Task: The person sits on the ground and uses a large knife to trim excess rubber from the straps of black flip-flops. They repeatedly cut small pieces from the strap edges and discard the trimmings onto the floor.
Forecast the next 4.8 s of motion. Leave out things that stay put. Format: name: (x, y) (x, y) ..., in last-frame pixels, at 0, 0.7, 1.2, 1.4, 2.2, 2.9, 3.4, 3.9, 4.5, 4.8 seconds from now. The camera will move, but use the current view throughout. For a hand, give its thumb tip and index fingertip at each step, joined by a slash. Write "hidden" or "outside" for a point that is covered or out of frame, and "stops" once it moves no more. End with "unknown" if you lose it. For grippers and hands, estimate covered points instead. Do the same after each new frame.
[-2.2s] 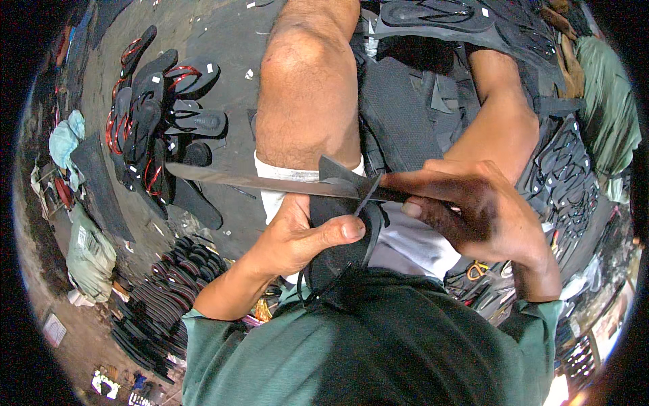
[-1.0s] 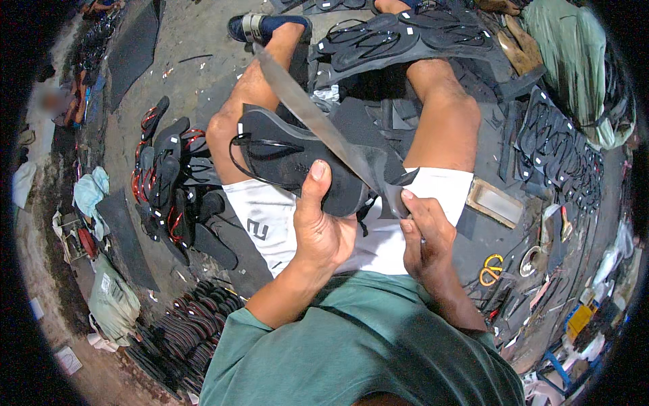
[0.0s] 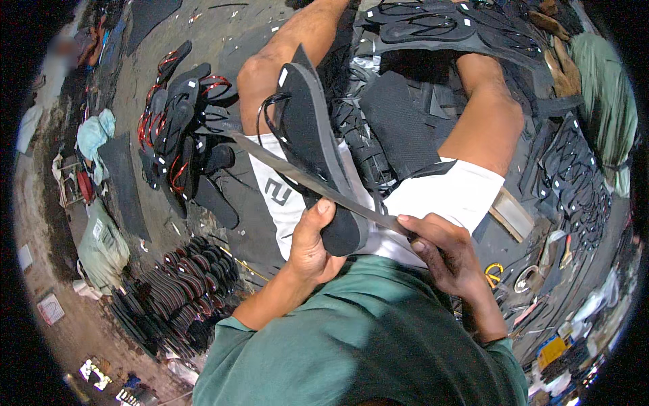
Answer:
large knife: (330, 193) (331, 94) (353, 97) (301, 150) (312, 138) (322, 182) (320, 120) (441, 165) (350, 147) (355, 140)
black flip-flop: (316, 157) (331, 150) (333, 203) (310, 220) (334, 189) (336, 203) (361, 198) (240, 91) (301, 68) (296, 64)
left hand: (316, 204)/(349, 192) (351, 207)/(362, 192) (283, 152)/(304, 137) (275, 161)/(306, 153) (327, 159)/(347, 155) (322, 180)/(328, 161) (360, 188)/(368, 175) (258, 124)/(272, 108) (296, 118)/(318, 107) (295, 109)/(318, 98)
right hand: (411, 246)/(400, 214) (353, 140)/(351, 105) (337, 185)/(343, 161) (372, 220)/(370, 178) (398, 190)/(384, 159) (405, 239)/(400, 208) (389, 175)/(380, 142) (438, 180)/(439, 145) (407, 211)/(414, 184) (405, 211)/(416, 182)

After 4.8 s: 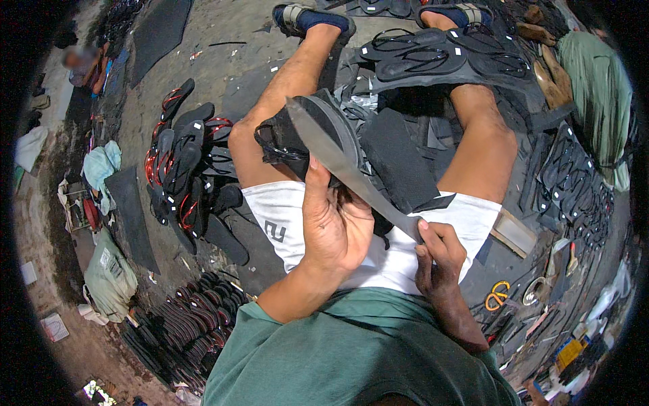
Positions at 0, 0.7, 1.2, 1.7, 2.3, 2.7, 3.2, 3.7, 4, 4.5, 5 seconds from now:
large knife: (360, 185) (349, 154) (341, 168) (321, 170) (505, 109) (568, 153) (423, 125) (431, 132) (375, 174) (527, 150) (375, 189)
black flip-flop: (307, 137) (323, 174) (326, 183) (320, 196) (178, 192) (195, 188) stops
black flip-flop: (398, 159) (398, 159) (398, 159) (398, 159) (398, 159) (395, 152) (318, 163) (318, 163) (326, 153) (276, 152) (328, 168)
left hand: (304, 164)/(325, 152) (335, 200)/(351, 190) (338, 221)/(351, 200) (341, 242)/(346, 208) (200, 222)/(229, 186) (429, 162)/(383, 152) (333, 196)/(328, 169) (328, 185)/(334, 166) (319, 153)/(337, 133) (287, 148)/(298, 125) (314, 172)/(333, 156)
right hand: (409, 248)/(418, 222) (404, 217)/(401, 186) (401, 236)/(400, 203) (387, 221)/(378, 193) (514, 152)/(487, 150) (530, 191)/(531, 186) (405, 202)/(406, 182) (391, 215)/(407, 181) (411, 263)/(428, 225) (436, 209)/(452, 187) (426, 258)/(431, 232)

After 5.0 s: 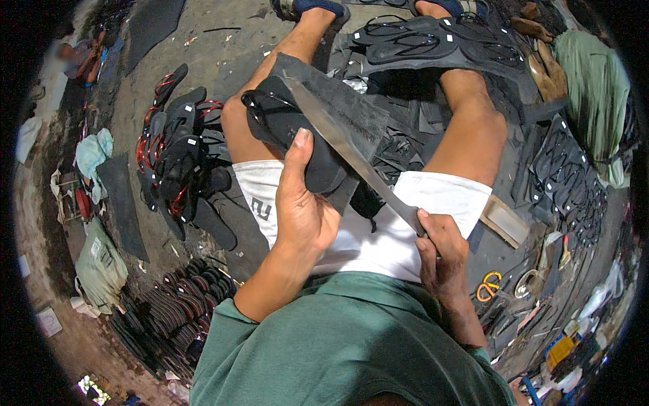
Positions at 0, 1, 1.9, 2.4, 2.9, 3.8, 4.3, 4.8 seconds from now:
large knife: (360, 164) (292, 139) (314, 205) (301, 154) (299, 99) (297, 195) (308, 177) (308, 175)
black flip-flop: (309, 132) (304, 153) (287, 191) (312, 179) (313, 180) (298, 226) (306, 199) (309, 155)
left hand: (297, 141)/(317, 126) (311, 202)/(327, 180) (296, 225)/(332, 226) (322, 230)/(344, 212) (313, 232)/(335, 224) (271, 170)/(307, 163) (288, 168)/(315, 165) (312, 180)/(328, 169)
right hand: (414, 237)/(418, 209) (356, 190)/(347, 160) (394, 257)/(382, 230) (365, 206)/(360, 174) (333, 128)/(328, 105) (374, 247)/(371, 210) (380, 236)/(377, 198) (398, 226)/(387, 195)

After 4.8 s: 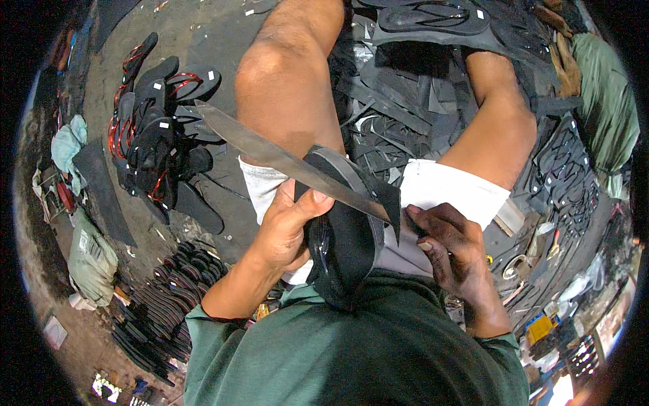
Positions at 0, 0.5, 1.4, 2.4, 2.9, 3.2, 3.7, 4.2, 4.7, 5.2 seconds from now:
large knife: (309, 177) (301, 160) (335, 155) (311, 176) (308, 180) (293, 113) (373, 64) (315, 105) (306, 177) (296, 183)
black flip-flop: (343, 228) (350, 231) (275, 138) (316, 188) (313, 191) (320, 184) (331, 196) (313, 229) (325, 242) (339, 238)
left hand: (318, 194)/(336, 173) (339, 192)/(350, 177) (258, 167)/(294, 141) (339, 248)/(356, 198) (330, 279)/(350, 219) (341, 272)/(355, 210) (348, 291)/(357, 230) (289, 187)/(311, 173) (318, 206)/(335, 181) (359, 215)/(358, 185)
right hand: (415, 241)/(407, 208) (402, 209)/(389, 172) (401, 233)/(420, 210) (398, 237)/(389, 202) (395, 228)/(382, 200) (355, 176)/(351, 138) (355, 95)/(347, 92) (343, 212)/(351, 166) (396, 229)/(392, 200) (408, 201)/(388, 184)

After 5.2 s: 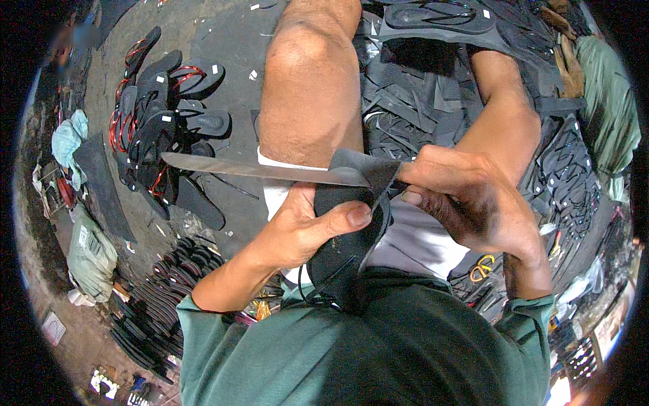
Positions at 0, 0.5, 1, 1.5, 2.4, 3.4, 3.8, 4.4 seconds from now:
large knife: (304, 176) (296, 146) (381, 119) (376, 146) (337, 217) (512, 131) (542, 148) (465, 129)
black flip-flop: (347, 233) (348, 224) (360, 154) (357, 171) (325, 177) (105, 138) hidden hidden
rubber sheet with black flip-flops: (461, 22) (461, 22) (461, 22) (461, 22) (461, 22) (461, 22) (466, 17) (356, 121)
left hand: (369, 209)/(367, 179) (375, 186)/(356, 142) (364, 148)/(392, 122) (376, 192)/(392, 169) (333, 236)/(354, 196) (114, 120)/(160, 81) (443, 16)/(440, 22) (354, 193)/(373, 179)
right hand: (418, 196)/(399, 179) (432, 185)/(408, 147) (430, 207)/(452, 180) (428, 235)/(444, 201) (420, 264)/(424, 235) (497, 197)/(483, 167) (515, 187)/(495, 173) (444, 211)/(430, 181)

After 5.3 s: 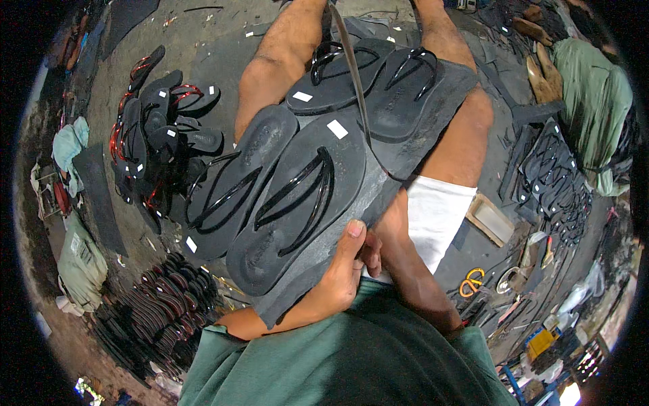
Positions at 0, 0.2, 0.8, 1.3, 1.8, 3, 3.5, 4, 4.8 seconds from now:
large knife: (360, 101) (351, 96) (294, 91) (291, 98) (275, 90) (370, 59) (477, 36) (310, 171) (299, 136)
rubber sheet with black flip-flops: (324, 162) (319, 160) (304, 165) (300, 168) (300, 171) (299, 220) (303, 227) (297, 215) (320, 200)
left hand: (355, 222)/(370, 250) (351, 228)/(365, 249) (314, 255)/(336, 284) (322, 258)/(331, 295) (324, 255)/(342, 285) (366, 338)/(378, 320) (284, 224)/(295, 202) (272, 210)/(288, 201) (302, 218)/(310, 213)
right hand: (357, 196)/(358, 180) (357, 194)/(355, 165) (356, 154)/(350, 145) (354, 144)/(351, 135) (328, 167)/(330, 155) (383, 164)/(358, 121) (476, 6)/(446, 8) (351, 253)/(353, 223) (344, 222)/(346, 218)

